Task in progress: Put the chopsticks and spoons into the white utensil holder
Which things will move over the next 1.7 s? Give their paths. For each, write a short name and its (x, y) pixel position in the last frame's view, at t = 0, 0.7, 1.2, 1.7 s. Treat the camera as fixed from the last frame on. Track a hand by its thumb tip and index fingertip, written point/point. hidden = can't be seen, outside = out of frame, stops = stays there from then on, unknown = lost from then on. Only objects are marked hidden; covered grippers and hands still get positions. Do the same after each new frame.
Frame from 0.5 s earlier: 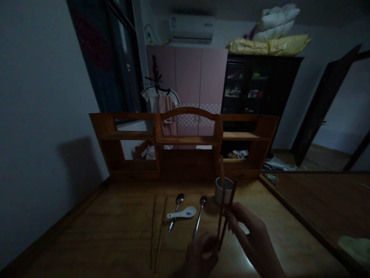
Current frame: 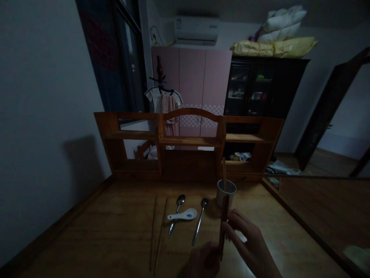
left hand: (220, 260)/(224, 253) (226, 252)/(227, 255) (223, 250)/(224, 256) (220, 245)/(221, 248)

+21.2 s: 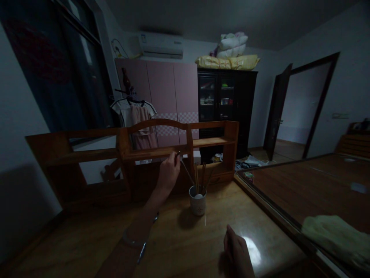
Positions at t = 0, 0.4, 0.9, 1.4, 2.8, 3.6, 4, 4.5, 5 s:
long metal spoon: (187, 171) (191, 183) (192, 190) (192, 190) (193, 190) (193, 190) (193, 190) hidden hidden
metal spoon with patterned handle: (145, 243) hidden hidden hidden hidden (149, 227) (182, 178) (191, 188) (193, 193)
left hand: (180, 157)/(180, 158) (186, 170)/(186, 171) (188, 179)/(188, 183) (189, 178)/(190, 179) (183, 176)/(183, 177) (155, 208)/(156, 200) (178, 168)/(179, 165) (190, 181)/(193, 174) (192, 188)/(194, 185)

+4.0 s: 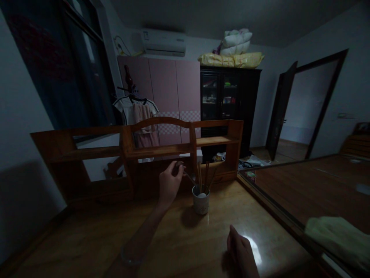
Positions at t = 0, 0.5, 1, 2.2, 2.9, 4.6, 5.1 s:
metal spoon with patterned handle: (188, 177) (196, 188) (198, 192) (196, 190) (195, 188) hidden hidden
left hand: (182, 166)/(183, 163) (193, 180)/(197, 173) (195, 187)/(197, 184) (195, 190)/(197, 179) (195, 188)/(193, 176) (164, 217)/(163, 226) (163, 218)/(163, 226)

